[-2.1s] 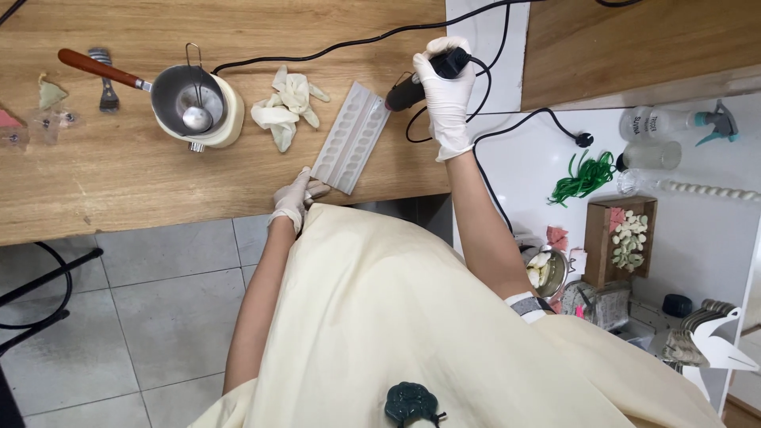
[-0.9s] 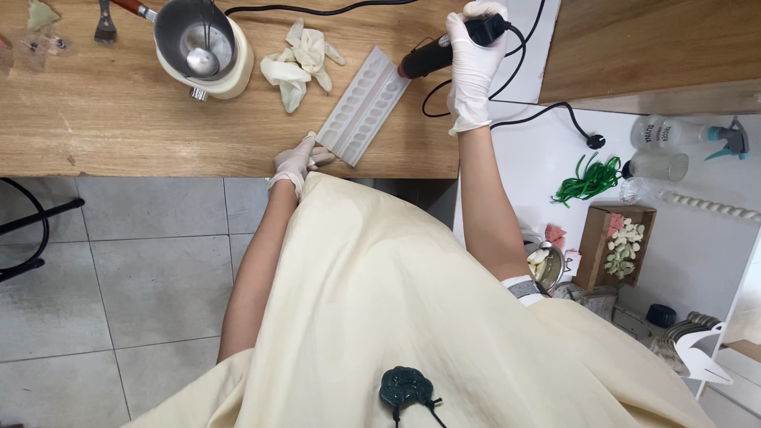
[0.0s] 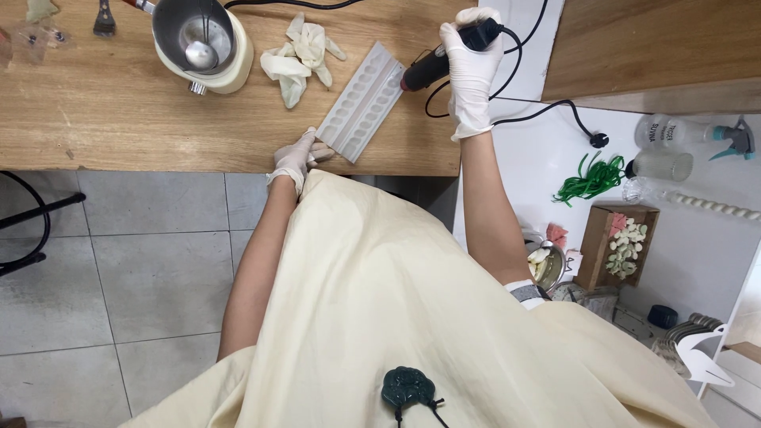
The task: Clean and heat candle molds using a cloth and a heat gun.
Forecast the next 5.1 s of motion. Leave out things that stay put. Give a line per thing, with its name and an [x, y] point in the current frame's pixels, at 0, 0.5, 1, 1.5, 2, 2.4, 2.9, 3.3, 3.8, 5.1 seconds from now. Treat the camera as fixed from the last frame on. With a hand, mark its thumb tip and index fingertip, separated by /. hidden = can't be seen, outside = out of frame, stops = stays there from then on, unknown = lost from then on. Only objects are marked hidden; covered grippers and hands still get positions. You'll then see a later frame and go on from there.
black heat gun with red nozzle: [448, 58] [450, 60] [440, 39] [428, 37] [423, 44] [401, 60] [384, 54] [389, 38] [361, 64] [362, 80]
translucent silicone candle mold: [361, 102] [361, 102] [361, 102] [361, 102] [347, 101] [328, 121] [324, 110] [323, 105] stops
left hand: [314, 129]/[318, 139] [310, 126]/[318, 139] [295, 118]/[308, 130] [295, 112]/[292, 118] [300, 109]/[298, 114] [314, 136]/[307, 129] [319, 132]/[309, 124] [316, 130]/[309, 122] [315, 130]/[316, 125] [302, 123]/[308, 130]
right hand: [442, 27]/[462, 21] [447, 31]/[467, 25] [430, 9]/[451, 4] [412, 9]/[431, 6] [416, 14]/[436, 10] [395, 32]/[413, 27] [378, 22]/[394, 17] [390, 8]/[405, 8] [351, 34]/[365, 31] [354, 53]/[368, 47]

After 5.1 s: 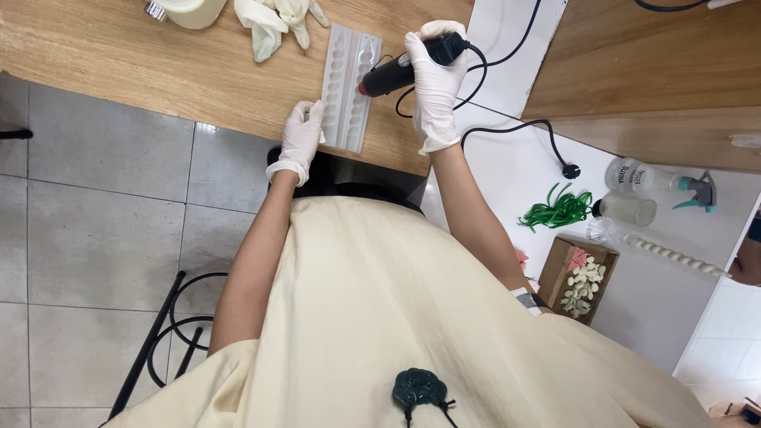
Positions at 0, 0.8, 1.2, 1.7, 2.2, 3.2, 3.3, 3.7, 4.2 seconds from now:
black heat gun with red nozzle: [410, 67] [412, 75] [408, 63] [399, 67] [405, 41] [405, 30] [402, 41] [394, 74] [398, 100]
right hand: [408, 38]/[426, 35] [410, 47]/[430, 45] [411, 33]/[429, 34] [399, 38]/[418, 37] [406, 9]/[423, 10] outside [403, 8]/[417, 6] [390, 47]/[408, 45] [394, 76]/[413, 73]

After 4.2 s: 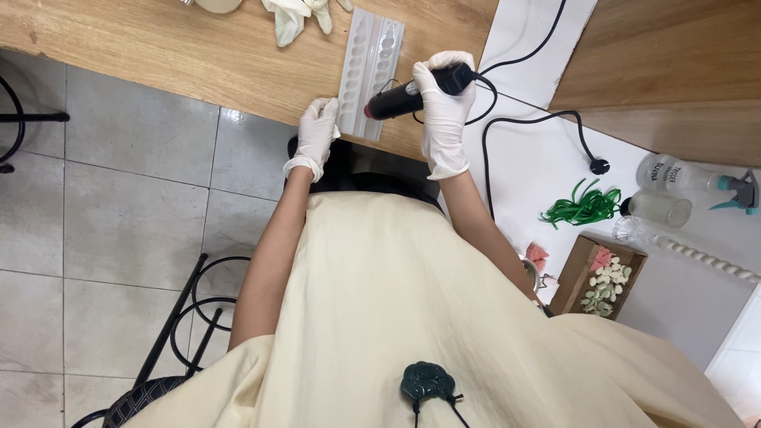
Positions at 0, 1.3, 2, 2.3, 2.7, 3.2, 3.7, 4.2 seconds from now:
black heat gun with red nozzle: [419, 93] [436, 80] [420, 109] [429, 93] [427, 101] [424, 114] [449, 31] [427, 98]
right hand: [416, 68]/[436, 65] [436, 54]/[458, 54] [416, 88]/[438, 86] [426, 70]/[448, 68] [422, 79]/[445, 78] [414, 95]/[436, 91] outside/[470, 1] [422, 76]/[443, 73]

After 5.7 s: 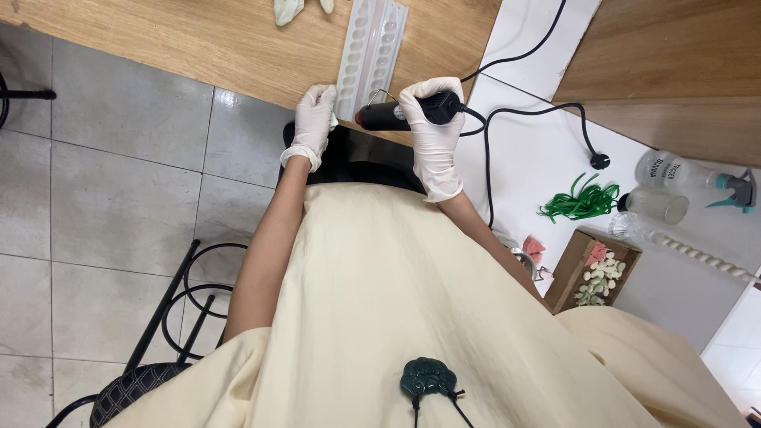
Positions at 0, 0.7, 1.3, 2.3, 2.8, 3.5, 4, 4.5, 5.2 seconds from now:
black heat gun with red nozzle: [407, 113] [410, 108] [413, 104] [419, 88] [420, 77] [427, 53] [438, 24] [449, 0] [423, 41]
right hand: [401, 93]/[425, 92] [406, 88]/[431, 86] [408, 83]/[434, 83] [417, 66]/[441, 68] [419, 56]/[443, 56] [426, 27]/[450, 31] outside/[458, 5] outside [417, 14]/[441, 15]

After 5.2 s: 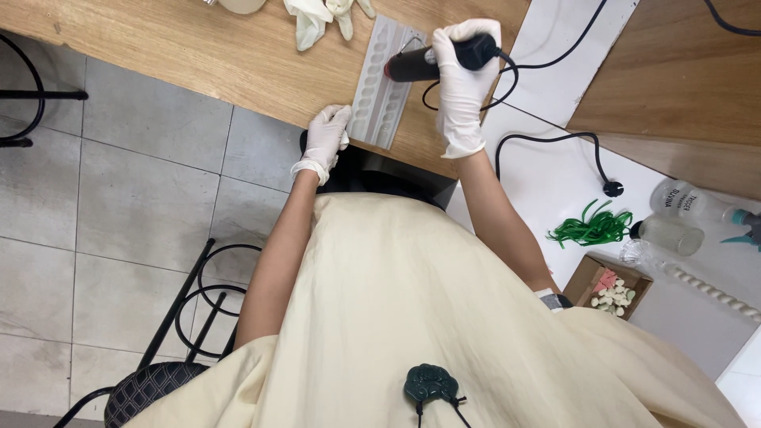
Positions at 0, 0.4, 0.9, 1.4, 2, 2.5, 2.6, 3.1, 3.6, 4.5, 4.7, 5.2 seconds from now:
black heat gun with red nozzle: [440, 62] [457, 20] [419, 126] [459, 40] [496, 27] [515, 104] [504, 110] [491, 92] [507, 98] stops
translucent silicone candle mold: [385, 82] [385, 82] [385, 82] [385, 82] [385, 82] [385, 82] [385, 82] [385, 82] [385, 82] [396, 94] stops
small white wiping cloth: [344, 139] [343, 139] [344, 137] [343, 142] [343, 143] [309, 165] [309, 166] [338, 143] [392, 122] [410, 44] [400, 67] [395, 117]
left hand: [348, 107]/[354, 114] [347, 105]/[352, 111] [348, 105]/[353, 111] [351, 111]/[354, 112] [349, 114]/[352, 114] [302, 126]/[311, 126] [301, 141]/[305, 134] [328, 136]/[326, 123] [381, 116]/[373, 111] [390, 94]/[373, 89] stops
right hand: [436, 35]/[459, 38] outside [416, 103]/[439, 102] outside/[490, 14] outside [516, 45]/[542, 51] [501, 66]/[512, 69] [498, 32]/[506, 44] [416, 127]/[419, 117] [411, 72]/[409, 42] [410, 96]/[399, 65] [406, 144]/[390, 114]

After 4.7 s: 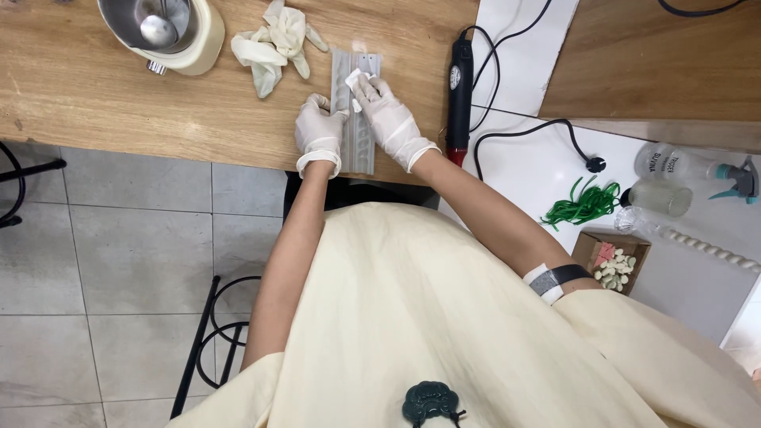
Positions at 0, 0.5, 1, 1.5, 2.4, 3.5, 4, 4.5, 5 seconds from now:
translucent silicone candle mold: [354, 113] [357, 114] [357, 113] [338, 114] [347, 132] [345, 96] [376, 103] [391, 166] [358, 153]
small white wiping cloth: [356, 83] [359, 132] [359, 172] [401, 159] [420, 158] [403, 191] [398, 162] [421, 102] [467, 94]
left hand: [347, 113]/[329, 111] [349, 116]/[331, 112] [347, 113]/[330, 110] [344, 111]/[340, 106] [320, 99]/[375, 76] [325, 103]/[379, 50] [366, 121]/[394, 115] [393, 163]/[415, 164] [345, 136]/[385, 112]
right hand: [371, 109]/[354, 82] [376, 156]/[353, 131] [373, 191]/[353, 171] [418, 155]/[400, 149] [429, 140]/[408, 124] [389, 190]/[400, 185] [394, 166]/[406, 159] [413, 94]/[430, 94] [470, 49]/[475, 35]

